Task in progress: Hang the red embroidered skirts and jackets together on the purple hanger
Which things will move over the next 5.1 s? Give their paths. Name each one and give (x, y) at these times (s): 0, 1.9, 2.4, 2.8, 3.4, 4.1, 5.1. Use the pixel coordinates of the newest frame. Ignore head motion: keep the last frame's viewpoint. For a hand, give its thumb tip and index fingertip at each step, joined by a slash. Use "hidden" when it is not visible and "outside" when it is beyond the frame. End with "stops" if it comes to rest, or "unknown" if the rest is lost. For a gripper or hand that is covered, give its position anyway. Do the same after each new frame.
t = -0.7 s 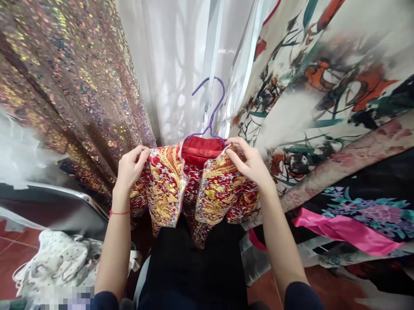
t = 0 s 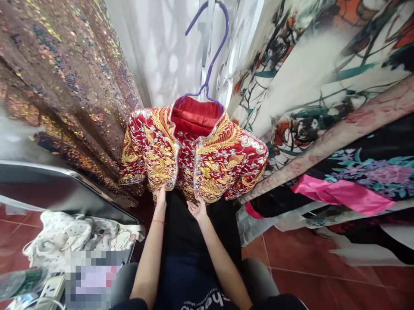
red and gold embroidered jacket: (191, 155) (196, 144) stops
left hand: (164, 180)/(163, 180) (189, 206)/(188, 204) (190, 207)/(189, 206) (189, 207)/(189, 205) (190, 206)/(189, 204) (191, 208)/(188, 204) (191, 205)/(186, 211)
right hand: (196, 192)/(193, 192) (195, 205)/(192, 205) (192, 210)/(194, 205) stops

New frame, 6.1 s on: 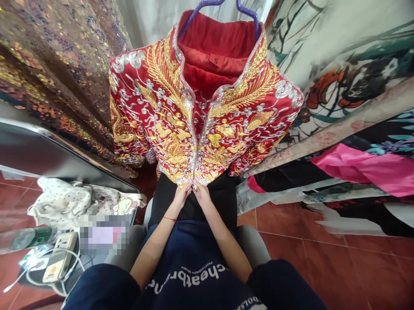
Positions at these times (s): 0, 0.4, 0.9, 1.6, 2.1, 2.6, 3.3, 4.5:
red and gold embroidered jacket: (201, 112) (201, 109) (202, 109) (200, 111) (198, 114) (198, 115) (197, 121) (191, 121)
left hand: (192, 181)/(189, 184) (190, 180)/(188, 179) (193, 183)/(192, 179) (191, 182)/(190, 179) (192, 182)/(188, 174) (193, 183)/(185, 181) (189, 161)/(188, 154) (166, 41)/(155, 21)
right hand: (195, 177)/(192, 177) (194, 185)/(195, 197) (193, 181)/(193, 187) (189, 177)/(188, 178) (196, 160)/(196, 170) (192, 160)/(190, 168) (188, 130)/(179, 137) (251, 82)/(265, 70)

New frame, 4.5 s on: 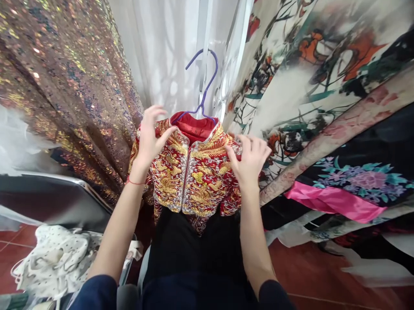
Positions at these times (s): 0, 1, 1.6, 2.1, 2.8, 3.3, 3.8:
left hand: (175, 130)/(169, 121) (158, 132)/(155, 146) (159, 137)/(155, 151) (159, 137)/(156, 151) (194, 195)/(190, 201) (185, 203)/(183, 208) (181, 206)/(182, 210)
right hand: (226, 147)/(234, 139) (242, 138)/(237, 149) (204, 157)/(203, 167) (197, 161)/(195, 170) (189, 198)/(189, 204) (184, 207)/(183, 207) (179, 211)/(181, 210)

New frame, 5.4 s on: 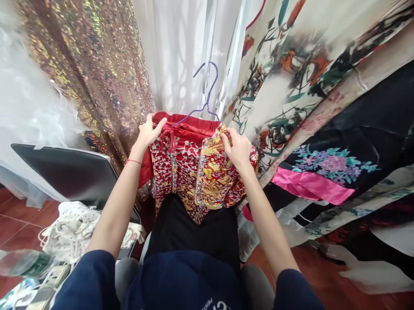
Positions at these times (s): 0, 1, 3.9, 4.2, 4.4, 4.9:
red and gold embroidered jacket: (210, 171) (206, 200) (144, 135) (59, 148) (62, 175) (81, 170)
right hand: (222, 134)/(223, 134) (206, 204)/(202, 198) (162, 138)/(160, 130) (89, 166)/(90, 162) (74, 192)/(78, 181) (96, 192)/(85, 190)

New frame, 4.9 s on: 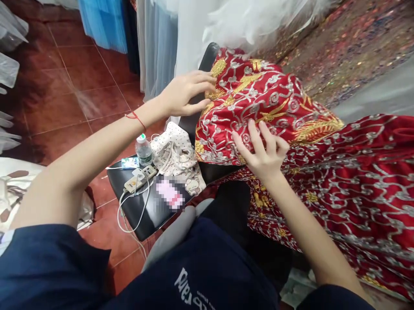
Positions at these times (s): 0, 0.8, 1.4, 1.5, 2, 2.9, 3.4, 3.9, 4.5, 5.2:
red and gold embroidered jacket: (252, 108) (233, 93) (237, 91) stops
red embroidered skirt: (349, 198) (349, 198) (349, 198) (368, 214) (330, 203) (333, 209) (320, 206) (340, 212) (328, 209) (342, 211)
left hand: (209, 104)/(215, 92) (217, 59)/(208, 46) outside outside outside/(412, 153) outside outside outside (398, 180)/outside outside
right hand: (241, 142)/(233, 131) (261, 128)/(268, 97) (347, 193)/(360, 180) (364, 208)/(368, 198) (392, 224)/(389, 216) (413, 213)/(403, 210) (318, 212)/(314, 214) (403, 211)/(394, 203) (358, 224)/(335, 234) outside/(409, 198)

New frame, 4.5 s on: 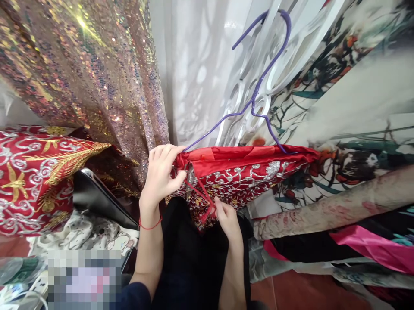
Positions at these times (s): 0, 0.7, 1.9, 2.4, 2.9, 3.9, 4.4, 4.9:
red embroidered skirt: (236, 178) (237, 177) (235, 183) (230, 176) (224, 176) (214, 183) (215, 182) (220, 183)
left hand: (179, 169)/(188, 151) (184, 168)/(188, 162) (197, 180)/(196, 170) (185, 155)/(193, 157) (183, 149)/(182, 143) (159, 115)/(155, 124) (159, 120)/(154, 124) (160, 125)/(159, 128)
right hand: (217, 197)/(215, 215) (192, 171)/(193, 176) (178, 180)/(181, 188) (178, 182)/(174, 192) (223, 199)/(219, 198) (283, 194)/(291, 193) (296, 196)/(300, 195) (310, 197)/(312, 195)

